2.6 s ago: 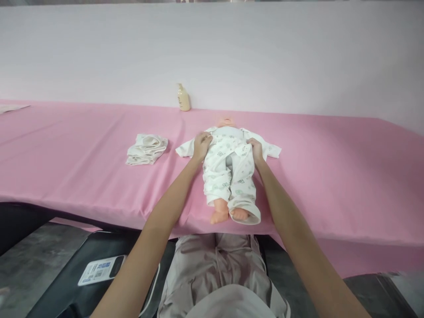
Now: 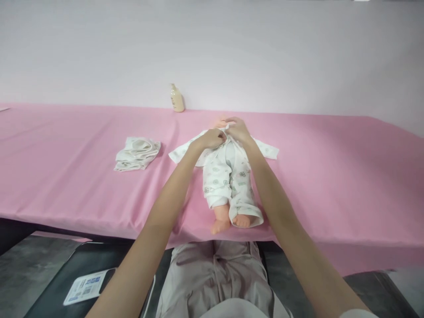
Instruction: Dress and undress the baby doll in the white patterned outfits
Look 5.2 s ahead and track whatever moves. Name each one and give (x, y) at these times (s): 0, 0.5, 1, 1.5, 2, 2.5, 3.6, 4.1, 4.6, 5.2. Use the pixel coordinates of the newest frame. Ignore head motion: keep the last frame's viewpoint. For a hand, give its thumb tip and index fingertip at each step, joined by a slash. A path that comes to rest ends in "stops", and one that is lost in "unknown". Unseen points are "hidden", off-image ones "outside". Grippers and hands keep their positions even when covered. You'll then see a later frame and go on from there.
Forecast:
left hand: (223, 141)/(224, 145) (217, 136)/(225, 138) (222, 131)/(218, 134) (218, 135)/(220, 133) (224, 126)/(223, 128) (224, 129)/(226, 127) (222, 130)/(224, 129) (222, 129)/(221, 131) (219, 131)/(218, 126) (220, 138)/(224, 135)
right hand: (230, 131)/(226, 122) (218, 130)/(223, 131) (229, 127)/(225, 130) (225, 127)/(225, 130) (232, 127)/(228, 129) (230, 128)/(225, 129) (230, 130)/(225, 133) (224, 132)/(223, 132) unknown

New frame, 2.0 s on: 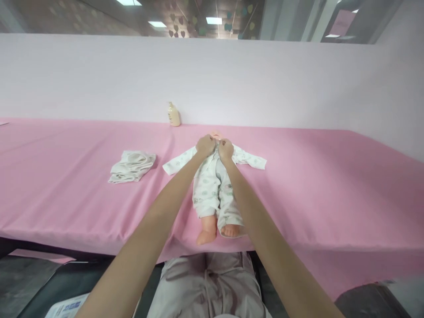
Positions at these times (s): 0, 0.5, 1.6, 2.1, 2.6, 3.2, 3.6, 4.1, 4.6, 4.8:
left hand: (215, 140)/(214, 141) (215, 142)/(217, 141) (214, 143)/(215, 142) (213, 142)/(213, 144) (211, 144)/(210, 140) (211, 151)/(215, 148) (214, 152)/(217, 151) (215, 150)/(217, 149) (214, 151)/(213, 146) (213, 152)/(211, 143)

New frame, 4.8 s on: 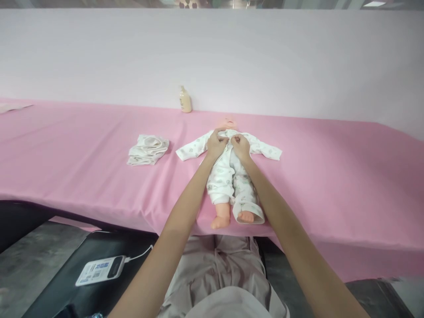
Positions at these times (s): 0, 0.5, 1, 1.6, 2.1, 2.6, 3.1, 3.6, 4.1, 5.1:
left hand: (227, 140)/(226, 130) (225, 146)/(229, 143) (227, 143)/(228, 143) (230, 147)/(231, 141) (228, 148)/(232, 142) (228, 148)/(231, 142) (229, 149)/(232, 140) (230, 157)/(231, 145) (210, 162)/(212, 163) (230, 165)/(230, 166)
right hand: (233, 139)/(231, 140) (235, 142)/(237, 143) (241, 144)/(239, 147) (235, 149)/(229, 147) (232, 149)/(230, 147) (234, 147)/(230, 148) (232, 150)/(231, 152) (236, 148)/(236, 149) (251, 163)/(250, 165) (242, 168)/(238, 170)

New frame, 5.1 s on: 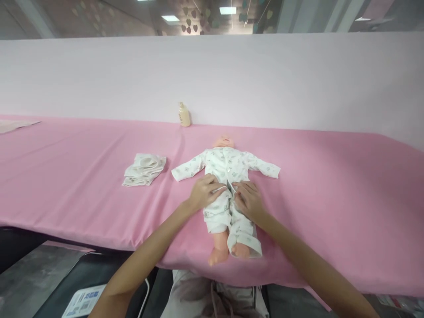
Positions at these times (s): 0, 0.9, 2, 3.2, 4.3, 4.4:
left hand: (225, 189)/(226, 189) (222, 147)/(224, 149) (222, 149)/(225, 149) (225, 160)/(225, 161) (225, 163)/(225, 160) (226, 164)/(225, 159)
right hand: (237, 193)/(234, 196) (226, 148)/(224, 149) (227, 150)/(228, 150) (230, 161)/(227, 160) (230, 164)/(225, 162) (231, 166)/(226, 161)

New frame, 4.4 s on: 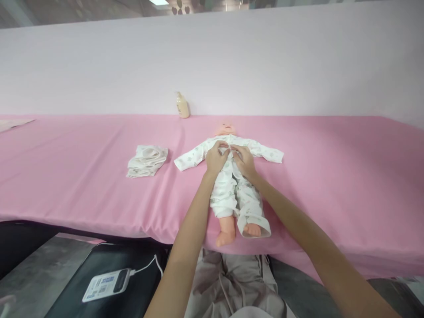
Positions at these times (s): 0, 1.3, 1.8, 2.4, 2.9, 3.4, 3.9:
white patterned baby pants: (235, 193) (235, 193) (235, 193) (235, 193) (235, 193) (234, 186) (239, 204)
left hand: (229, 150)/(228, 145) (231, 153)/(232, 155) (234, 155)/(234, 152) (236, 157)/(238, 153) (186, 150)/(181, 145) (226, 150)/(222, 144) (225, 196)/(220, 200)
right hand: (234, 152)/(230, 147) (236, 157)/(237, 159) (237, 155)/(237, 157) (237, 155)/(236, 159) (292, 146)/(294, 144) (232, 153)/(233, 146) (244, 199)/(244, 184)

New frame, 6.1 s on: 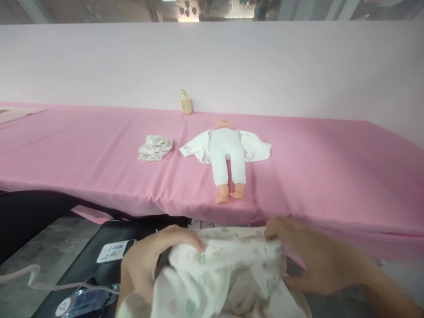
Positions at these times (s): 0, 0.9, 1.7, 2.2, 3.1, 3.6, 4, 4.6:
white patterned baby pants: (225, 274) (249, 283) (250, 220) (249, 230) (262, 217) (227, 220) (194, 210) (193, 211)
left hand: (179, 316)/(205, 259) (221, 290)/(213, 286) (228, 189)/(220, 183) (239, 203)/(231, 177) (252, 235)/(253, 223) (211, 211)/(230, 200) (183, 209)/(196, 195) (185, 206)/(203, 193)
right hand: (281, 273)/(265, 249) (279, 294)/(298, 300) (282, 189)/(288, 201) (267, 205)/(276, 204) (271, 159)/(259, 147) (242, 245)/(225, 231) (199, 248)/(193, 216) (211, 232)/(198, 225)

